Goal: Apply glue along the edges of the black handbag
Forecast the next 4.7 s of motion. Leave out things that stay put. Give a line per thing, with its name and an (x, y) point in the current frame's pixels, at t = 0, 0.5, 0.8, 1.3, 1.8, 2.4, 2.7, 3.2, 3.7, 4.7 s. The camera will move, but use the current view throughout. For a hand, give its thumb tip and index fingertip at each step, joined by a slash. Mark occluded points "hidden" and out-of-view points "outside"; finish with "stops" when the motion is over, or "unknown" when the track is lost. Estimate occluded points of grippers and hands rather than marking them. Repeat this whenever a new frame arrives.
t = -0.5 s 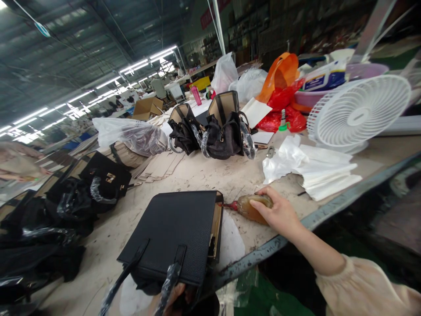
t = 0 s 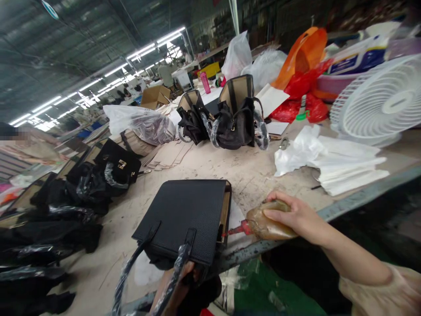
black handbag with tan side panels: hidden (185, 221) (187, 218) (159, 235) (152, 233) (157, 223) (163, 219) (169, 213) (174, 205) (181, 192)
amber glue bottle with red nozzle: (268, 221) (268, 222) (271, 226) (265, 217) (248, 233) (246, 231) (244, 229) (247, 228) (246, 229) (251, 212)
right hand: (265, 212)/(268, 208) (265, 211)/(268, 206) (265, 214)/(267, 208) (260, 203)/(264, 198) (242, 218)/(245, 213) (242, 219)/(244, 214) (241, 221)/(242, 217) (243, 223)/(243, 218) (243, 225)/(242, 220) (249, 209)/(248, 204)

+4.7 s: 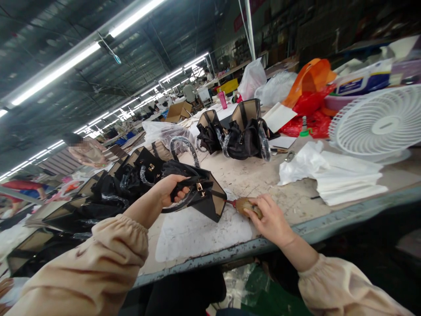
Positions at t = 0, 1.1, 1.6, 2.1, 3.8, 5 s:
black handbag with tan side panels: (196, 189) (200, 186) (201, 187) (197, 189) (169, 237) (173, 225)
amber glue bottle with red nozzle: (247, 207) (246, 206) (246, 209) (273, 191) (262, 197) (262, 197)
left hand: (189, 180)/(190, 184) (193, 176)/(194, 180) (194, 176)/(195, 180) (189, 178)/(191, 183) (179, 238)/(173, 247) (175, 228)/(179, 214)
right hand: (249, 208)/(248, 203) (249, 207)/(248, 203) (248, 209)/(249, 205) (277, 185)/(270, 184) (201, 239)/(177, 225) (191, 220)/(182, 221)

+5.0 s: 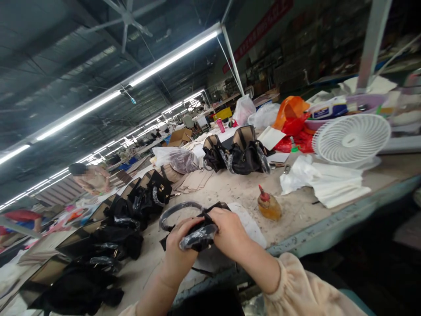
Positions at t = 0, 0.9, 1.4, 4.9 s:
black handbag with tan side panels: (199, 232) (210, 223) (205, 222) hidden
left hand: (200, 236)/(203, 221) (192, 220)/(192, 213) (191, 226)/(196, 215) unknown
right hand: (213, 227)/(206, 228) (248, 201)/(243, 193) (218, 214)/(209, 206) (283, 221)/(271, 219)

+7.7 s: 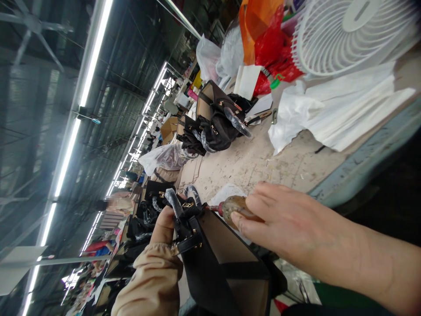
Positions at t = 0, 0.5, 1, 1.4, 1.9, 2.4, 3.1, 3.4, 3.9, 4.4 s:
black handbag with tan side panels: (218, 263) (217, 266) (216, 266) (215, 267) (214, 269) (212, 267) (211, 264) (209, 263) stops
amber glue bottle with red nozzle: (240, 212) (247, 220) (254, 225) (253, 219) (253, 218) (263, 239) (261, 238) (265, 246) (261, 244) (259, 238)
right hand: (248, 224)/(240, 225) (261, 227)/(251, 234) (273, 230)/(266, 242) (283, 221)/(258, 229) (274, 217)/(249, 223) (284, 232)/(265, 244) (281, 233)/(258, 240) (283, 240)/(267, 253) (279, 236)/(257, 247) (276, 232)/(253, 243)

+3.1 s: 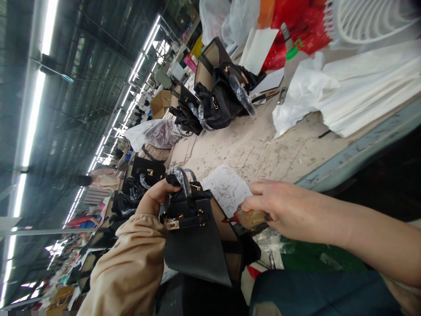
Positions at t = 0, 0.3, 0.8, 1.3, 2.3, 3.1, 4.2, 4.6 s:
black handbag with tan side panels: (199, 238) (197, 237) (195, 237) (194, 237) (194, 237) (193, 238) (186, 236) (169, 215)
amber glue bottle with red nozzle: (253, 216) (255, 223) (252, 221) (250, 216) (253, 224) (255, 225) (251, 224) (247, 204)
left hand: (183, 192)/(183, 184) (181, 191)/(183, 185) (179, 191)/(183, 184) (178, 192)/(182, 185) (178, 192)/(182, 186) (177, 193)/(180, 187) (171, 192)/(176, 184) (152, 188)/(151, 179)
right hand: (273, 212)/(250, 218) (274, 219)/(257, 229) (270, 215)/(247, 224) (269, 211)/(245, 220) (267, 219)/(250, 227) (265, 219)/(246, 225) (260, 217)/(243, 222) (258, 203)/(239, 201)

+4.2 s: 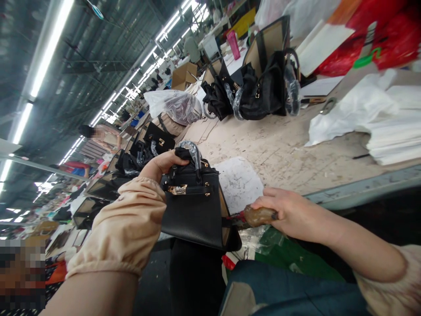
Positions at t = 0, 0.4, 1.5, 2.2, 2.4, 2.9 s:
black handbag with tan side panels: (193, 208) (185, 184) (193, 187) stops
amber glue bottle with red nozzle: (260, 215) (264, 196) (251, 186) (249, 193) stops
left hand: (190, 164)/(193, 159) (177, 154)/(176, 145) (182, 157)/(181, 150) (184, 158)/(184, 150) stops
right hand: (270, 212)/(253, 211) (275, 198)/(257, 191) (261, 188)/(246, 185) (263, 193)/(247, 190) stops

